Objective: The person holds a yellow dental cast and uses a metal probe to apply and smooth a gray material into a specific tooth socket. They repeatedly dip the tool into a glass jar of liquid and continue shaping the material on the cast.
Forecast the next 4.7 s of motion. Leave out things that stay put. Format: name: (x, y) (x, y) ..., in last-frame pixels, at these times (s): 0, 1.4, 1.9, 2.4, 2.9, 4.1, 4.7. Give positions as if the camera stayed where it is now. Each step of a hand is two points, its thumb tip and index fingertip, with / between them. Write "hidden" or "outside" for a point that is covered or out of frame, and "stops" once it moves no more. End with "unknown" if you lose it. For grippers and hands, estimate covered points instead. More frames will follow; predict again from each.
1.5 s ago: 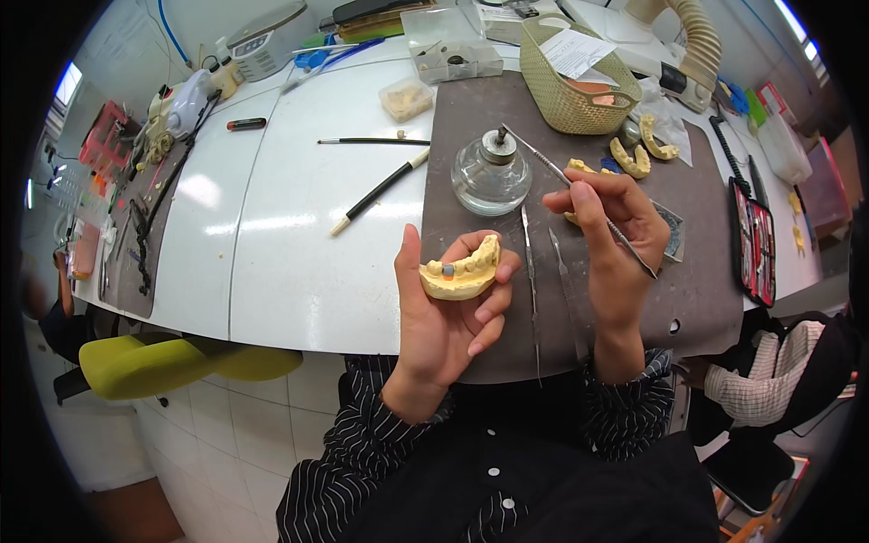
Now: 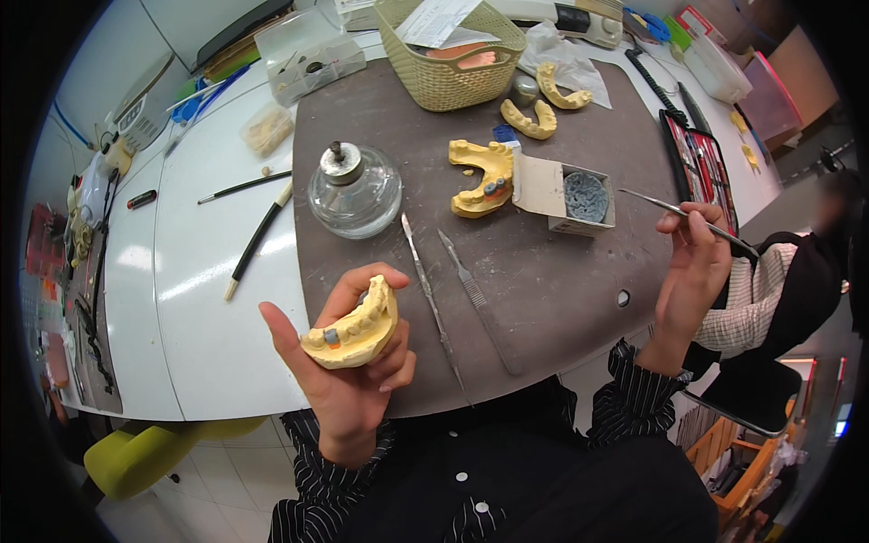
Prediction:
metal probe with curved tip: (693, 219) (672, 230) (528, 312) (400, 391) (396, 406) stops
left hand: (256, 297)/(396, 281) (260, 298)/(403, 274) (247, 315)/(415, 278) (234, 348)/(384, 264) (235, 355)/(386, 265) (231, 353)/(389, 266) (234, 350)/(394, 265)
right hand: (698, 215)/(686, 206) (676, 222)/(667, 216) (534, 322)/(532, 284) (406, 404)/(393, 374) (409, 403)/(371, 381) (402, 412)/(361, 391) (392, 417)/(353, 393)

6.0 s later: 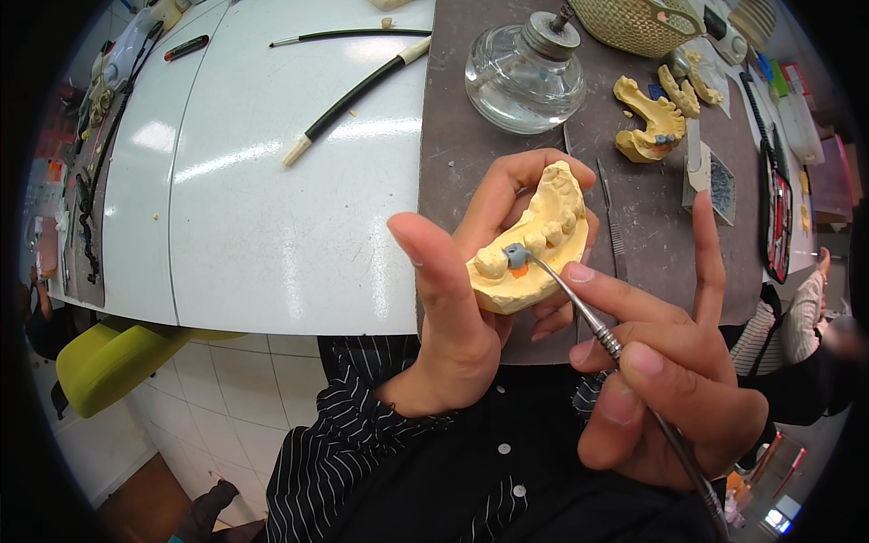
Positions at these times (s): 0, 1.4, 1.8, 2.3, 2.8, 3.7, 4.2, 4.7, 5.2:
yellow dental cast with one gray tooth: (536, 247) (520, 249) (510, 237) (507, 228) (500, 232) (505, 236) (506, 238) stops
metal probe with curved tip: (633, 372) (727, 96) (725, 93) (625, 365) (606, 371) (612, 379) (621, 387) (626, 390) (630, 391)
left hand: (318, 238)/(578, 179) (312, 201)/(575, 187) (324, 193)/(563, 172) (312, 214)/(548, 158) (312, 222)/(544, 158) (315, 220)/(552, 166) (312, 210)/(553, 162) stops
right hand: (592, 395)/(640, 349) (688, 74)/(688, 58) (712, 87)/(708, 58) (589, 371)/(641, 336) (577, 363)/(612, 340) (589, 365)/(622, 346) (591, 365)/(627, 349) (596, 367)/(630, 354) (599, 372)/(635, 347)

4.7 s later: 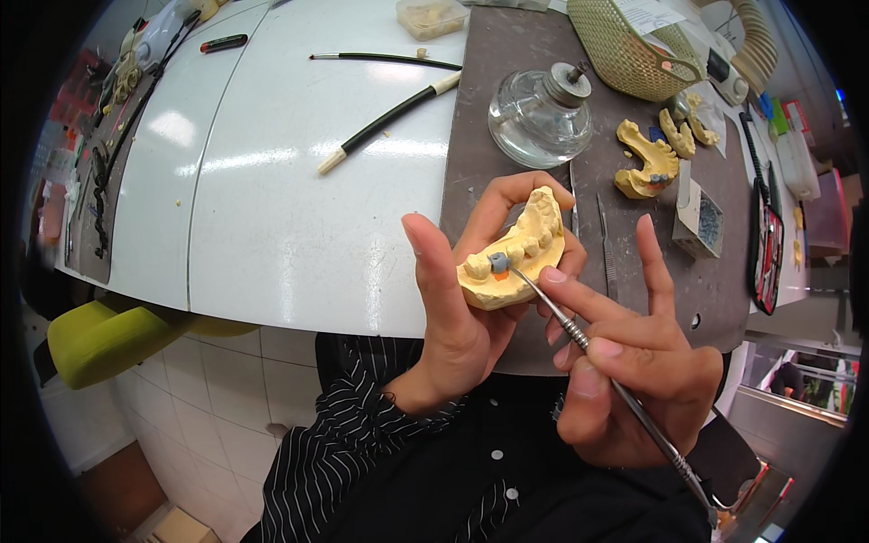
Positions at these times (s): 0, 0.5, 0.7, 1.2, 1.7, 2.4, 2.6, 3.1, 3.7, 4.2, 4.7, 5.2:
yellow dental cast with one gray tooth: (519, 258) (519, 258) (521, 257) (521, 258) (522, 259) (521, 259) (524, 259) (530, 265) (545, 319) (520, 267) (563, 341) (530, 283)
metal probe with curved tip: (611, 377) (615, 378) (618, 377) (618, 380) (619, 381) (618, 379) (619, 373) (670, 376) (741, 246) (619, 202) stops
flat-handled metal scalpel: (608, 263) (608, 263) (608, 263) (608, 263) (608, 263) (608, 263) (608, 263) (608, 263) (608, 263) (608, 263) (643, 262) (747, 323)
left hand: (352, 224)/(557, 200) (357, 219)/(557, 194) (362, 217)/(561, 193) (363, 221)/(560, 196) (356, 223)/(561, 198) (361, 226)/(563, 203) (363, 225)/(565, 202) (365, 221)/(567, 201) (423, 314)/(584, 271) (362, 216)/(556, 212) (502, 481)/(581, 231) (358, 306)/(555, 212)
right hand: (586, 361)/(613, 346) (588, 365)/(617, 340) (587, 364)/(623, 338) (591, 362)/(619, 340) (593, 368)/(621, 347) (595, 364)/(623, 343) (595, 360)/(623, 338) (660, 399)/(688, 354) (715, 214)/(715, 192) (637, 270)/(645, 245) (646, 279)/(653, 260) (743, 449)/(728, 254)

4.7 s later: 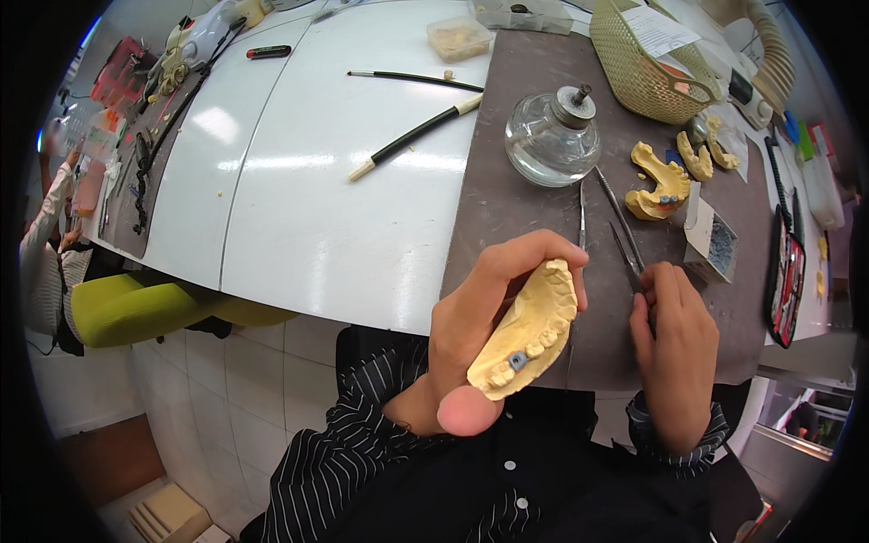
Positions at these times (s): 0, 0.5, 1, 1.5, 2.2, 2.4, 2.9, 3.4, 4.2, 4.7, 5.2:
yellow dental cast with one gray tooth: (530, 334) (517, 286) (514, 289) (528, 296) stops
flat-handled metal scalpel: (633, 276) (722, 328) (667, 340) (579, 388) stops
left hand: (450, 443)/(567, 242) (361, 288)/(553, 226) (360, 242)/(570, 244) (367, 265)/(580, 266) (369, 281)/(579, 263) (374, 283)/(577, 265) (380, 285)/(576, 264) (378, 283)/(578, 265) (383, 273)/(578, 263) (384, 262)/(578, 263) (374, 269)/(578, 267)
right hand: (651, 299)/(657, 280) (729, 476)/(726, 273) (683, 353)/(667, 280) (596, 386)/(582, 371) (590, 382)/(577, 372) (592, 383)/(573, 373) (590, 386)/(571, 371) (578, 382)/(570, 372) (575, 378)/(562, 368) (585, 377)/(571, 369) (597, 371)/(575, 367)

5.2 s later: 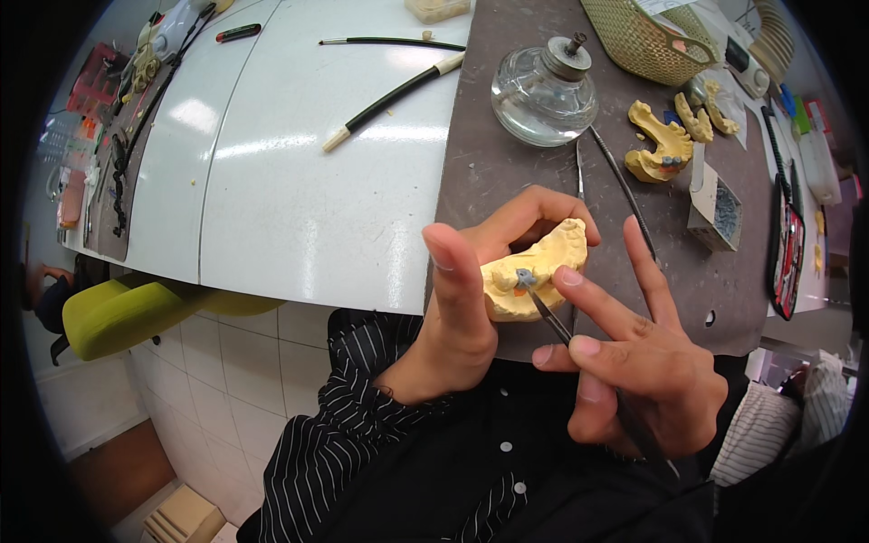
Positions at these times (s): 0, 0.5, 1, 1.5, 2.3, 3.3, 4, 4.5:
yellow dental cast with one gray tooth: (535, 270) (533, 270) (535, 268) (541, 261) (527, 302) (469, 326) (470, 334) (472, 334)
flat-handled metal scalpel: (599, 373) (601, 371) (599, 373) (608, 372) (735, 297) (558, 420) (554, 430) (556, 429)
left hand: (347, 243)/(582, 233) (343, 240)/(580, 235) (348, 242)/(579, 229) (359, 259)/(576, 222) (362, 376)/(588, 228) (360, 417)/(541, 240) (398, 430)/(537, 256) (400, 437)/(541, 253)
right hand: (609, 349)/(588, 348) (606, 343)/(587, 347) (599, 352)/(582, 351) (613, 351)/(600, 345) (753, 368)/(750, 293) (564, 393)/(532, 400) (559, 409)/(522, 409) (561, 406)/(521, 406)

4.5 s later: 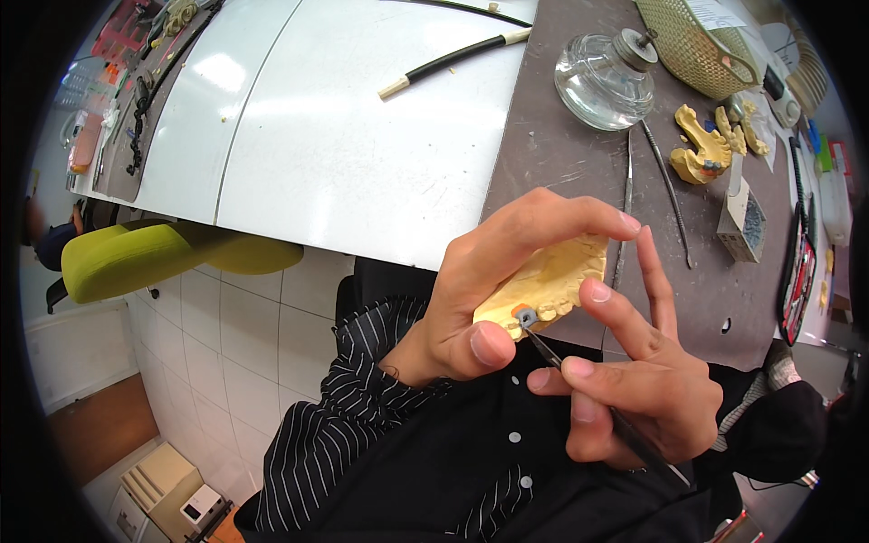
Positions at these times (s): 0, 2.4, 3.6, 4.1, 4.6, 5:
yellow dental cast with one gray tooth: (546, 288) (546, 304) (538, 312) (542, 261) (541, 251) (529, 231)
flat-handled metal scalpel: (603, 405) (605, 414) (604, 401) (597, 394) (581, 389) (641, 355)
left hand: (464, 397)/(606, 221) (418, 423)/(616, 254) (377, 368)/(625, 280) (338, 260)/(616, 236) (375, 227)/(595, 203) (360, 147)/(592, 174)
right hand: (604, 384)/(575, 376) (557, 434)/(583, 396) (585, 410)/(603, 410) (559, 415)/(583, 378) (547, 382)/(553, 344) (632, 369)/(635, 316)

